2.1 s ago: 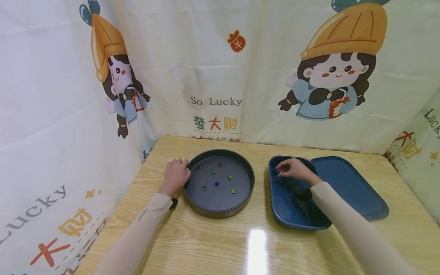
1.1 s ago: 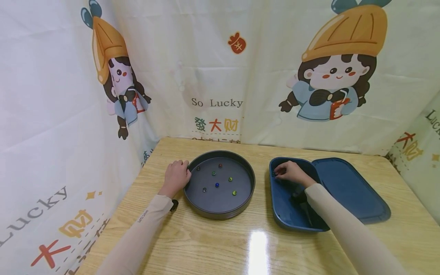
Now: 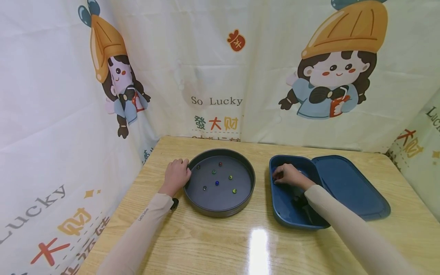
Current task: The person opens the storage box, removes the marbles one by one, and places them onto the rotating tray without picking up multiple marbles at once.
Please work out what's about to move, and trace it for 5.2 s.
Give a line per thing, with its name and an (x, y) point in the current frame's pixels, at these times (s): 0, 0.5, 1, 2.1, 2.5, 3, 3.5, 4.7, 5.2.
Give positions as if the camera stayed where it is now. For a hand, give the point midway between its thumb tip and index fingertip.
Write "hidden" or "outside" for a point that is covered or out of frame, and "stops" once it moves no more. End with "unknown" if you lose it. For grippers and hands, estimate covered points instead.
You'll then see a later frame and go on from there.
clear teal glass marble: hidden hidden (278, 176) (250, 157) (225, 157) (207, 161) (199, 172) (188, 180) (188, 180)
right hand: (275, 183) (275, 184) (280, 179) (253, 160) (233, 161) (216, 166) (205, 174) (201, 182) (213, 170)

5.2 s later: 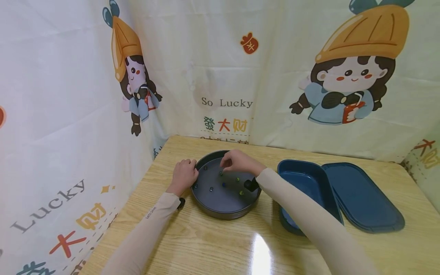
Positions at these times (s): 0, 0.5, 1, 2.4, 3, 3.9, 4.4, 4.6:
blue glass marble: hidden hidden hidden hidden (283, 177) (289, 173) (289, 157) (282, 153)
right hand: (221, 171) (252, 166) (283, 169) (283, 179) (282, 180) (291, 175) (290, 159) (282, 155)

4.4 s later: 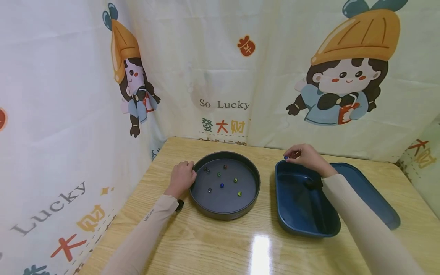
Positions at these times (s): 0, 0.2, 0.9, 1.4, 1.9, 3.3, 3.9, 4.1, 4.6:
blue glass marble: (286, 157) (278, 153) (245, 157) (230, 164) (226, 172) (212, 165) stops
right hand: (287, 160) (279, 155) (245, 158) (231, 166) (227, 174) (228, 169) (259, 171) (272, 182) (284, 206)

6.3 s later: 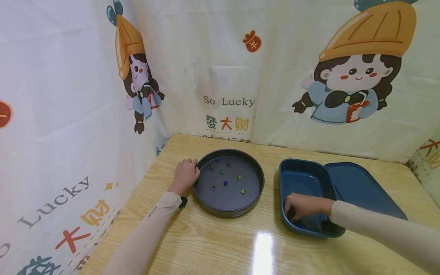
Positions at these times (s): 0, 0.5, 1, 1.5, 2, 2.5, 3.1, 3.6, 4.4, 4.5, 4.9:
green glass marble: hidden hidden (292, 217) (292, 215) (292, 202) (284, 186) (265, 173) (243, 169) (230, 175) stops
right hand: (290, 225) (291, 228) (293, 221) (293, 218) (293, 206) (284, 189) (265, 176) (243, 171) (231, 177) stops

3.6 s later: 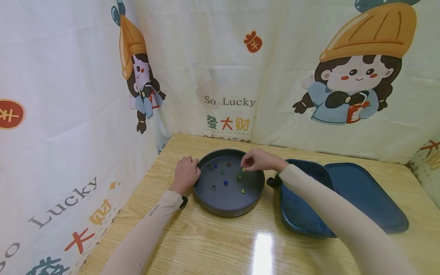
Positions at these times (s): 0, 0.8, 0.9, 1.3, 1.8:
green glass marble: (243, 169) (230, 175) (230, 176) (231, 178) hidden
right hand: (243, 171) (232, 177) stops

